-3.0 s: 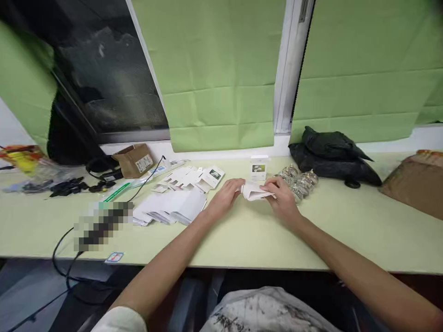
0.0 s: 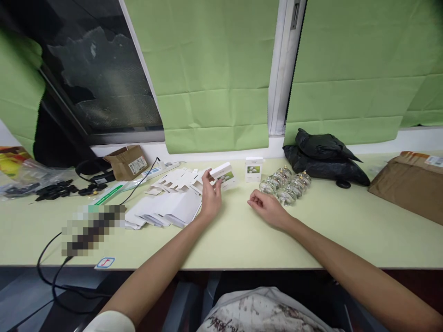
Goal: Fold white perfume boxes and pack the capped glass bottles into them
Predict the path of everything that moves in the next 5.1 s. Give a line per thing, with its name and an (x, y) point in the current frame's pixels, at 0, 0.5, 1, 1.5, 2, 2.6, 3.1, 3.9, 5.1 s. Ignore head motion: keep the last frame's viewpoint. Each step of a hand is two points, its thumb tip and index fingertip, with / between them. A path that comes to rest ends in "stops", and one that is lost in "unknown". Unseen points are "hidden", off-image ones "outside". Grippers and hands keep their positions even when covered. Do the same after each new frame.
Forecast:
white perfume box: (222, 175) (229, 170) (233, 172) stops
round glass perfume bottle: (267, 188) (267, 188) (266, 188) (265, 188) (266, 189) (265, 187) (244, 202) (244, 202) (248, 205)
left hand: (220, 181)/(211, 170) (225, 170)/(219, 163) (228, 179)/(222, 165) (232, 189)/(226, 175) (233, 189)/(229, 178) (236, 191)/(235, 180) (253, 208)/(249, 202) (251, 205)/(244, 204) (255, 208)/(252, 201)
right hand: (250, 202)/(252, 205) (250, 206)/(251, 209) (262, 189)/(260, 191) (270, 186)/(264, 177) (275, 187)/(267, 183) (275, 183)/(265, 179) (253, 200)/(243, 199) (265, 197)/(263, 189) (253, 194)/(250, 193)

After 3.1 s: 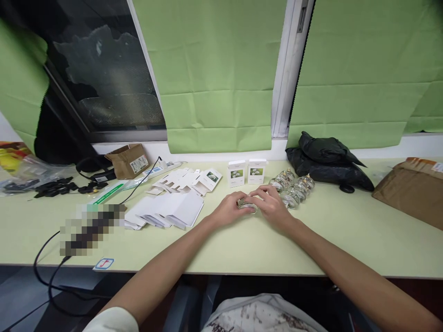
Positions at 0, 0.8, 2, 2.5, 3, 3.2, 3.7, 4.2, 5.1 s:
left hand: (256, 210)/(251, 204) (254, 207)/(246, 206) (258, 210)/(254, 203) (257, 201)/(258, 203) (257, 200)/(256, 206) (257, 201)/(256, 207) (256, 202)/(255, 207) (256, 203)/(255, 200) (260, 208)/(256, 203)
right hand: (255, 201)/(245, 201) (267, 199)/(265, 191) (256, 196)/(252, 194) (257, 193)/(257, 192) (258, 193)/(257, 192) (257, 194)/(257, 193) (256, 195)/(257, 194) (257, 193)/(257, 193) (258, 198)/(252, 199)

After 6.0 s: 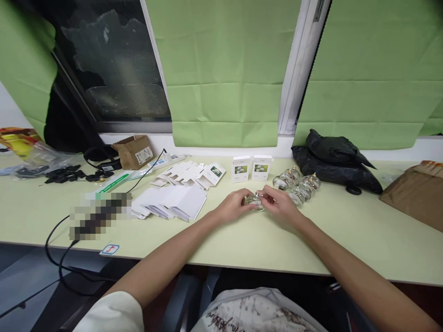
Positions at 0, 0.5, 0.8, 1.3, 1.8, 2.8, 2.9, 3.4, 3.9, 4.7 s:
shiny metal bottle cap: hidden hidden hidden (265, 198) (264, 193) (257, 192) stops
left hand: (259, 206)/(255, 201) (259, 207)/(256, 199) (259, 207)/(257, 198) (256, 203)/(251, 197) (256, 203)/(251, 197) (259, 207)/(255, 199) (259, 206)/(255, 200) (258, 206)/(255, 200) (258, 206)/(251, 203) (237, 183)/(236, 184)
right hand: (262, 198)/(267, 203) (262, 199)/(269, 199) (262, 198)/(268, 199) (269, 191)/(267, 180) (264, 196)/(263, 187) (261, 195)/(255, 192) (261, 196)/(256, 192) (259, 197)/(255, 196) (260, 198)/(254, 194) (258, 200)/(255, 190)

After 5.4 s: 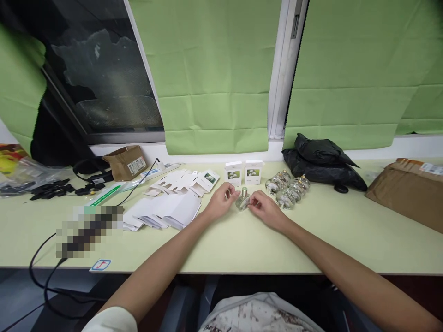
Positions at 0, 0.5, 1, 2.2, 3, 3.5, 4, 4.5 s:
round glass perfume bottle: (243, 202) (237, 195) (234, 193) stops
round glass perfume bottle: (283, 199) (283, 199) hidden (248, 205) stops
shiny metal bottle cap: (244, 193) (237, 188) (232, 186) stops
left hand: (239, 192)/(234, 194) (237, 199)/(235, 192) (231, 196)/(231, 186) (251, 210)/(246, 204) stops
right hand: (250, 206)/(252, 206) (255, 200)/(249, 198) (276, 186)/(274, 186) (262, 195)/(254, 189) (259, 203)/(261, 204) (261, 192)/(260, 200) (269, 189)/(267, 194) (267, 192)/(267, 200)

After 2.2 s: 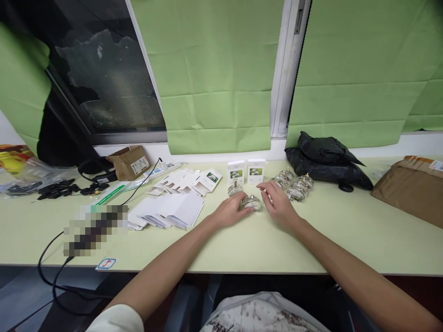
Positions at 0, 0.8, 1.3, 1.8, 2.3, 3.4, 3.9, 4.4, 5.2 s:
shiny metal bottle cap: hidden hidden hidden (270, 205) (270, 206) (262, 207) (261, 207) (259, 215) (259, 215)
right hand: (265, 194)/(257, 188) (262, 202)/(263, 203) (264, 191)/(263, 199) (272, 188)/(270, 193) (269, 191)/(269, 199) (267, 201)/(261, 201) (266, 201)/(262, 203) (264, 204)/(259, 205) (261, 194)/(255, 191)

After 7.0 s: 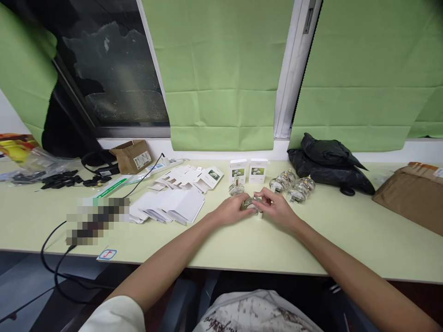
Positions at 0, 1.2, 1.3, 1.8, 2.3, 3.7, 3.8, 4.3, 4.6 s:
shiny metal bottle cap: (260, 215) (260, 215) (260, 215) (260, 215) (260, 215) (260, 215) (260, 215) (259, 208) (261, 193)
left hand: (256, 210)/(251, 206) (256, 210)/(251, 205) (256, 210)/(251, 206) (256, 210)/(251, 205) (256, 210)/(251, 206) (253, 205)/(243, 205) (250, 204)/(241, 203) (250, 204)/(241, 203) (255, 208)/(244, 207)
right hand: (255, 202)/(257, 201) (256, 201)/(261, 203) (257, 202)/(261, 203) (256, 201)/(263, 203) (256, 203)/(257, 199) (255, 203)/(258, 201) (254, 206)/(257, 208) (252, 210)/(255, 209) (260, 195)/(262, 190)

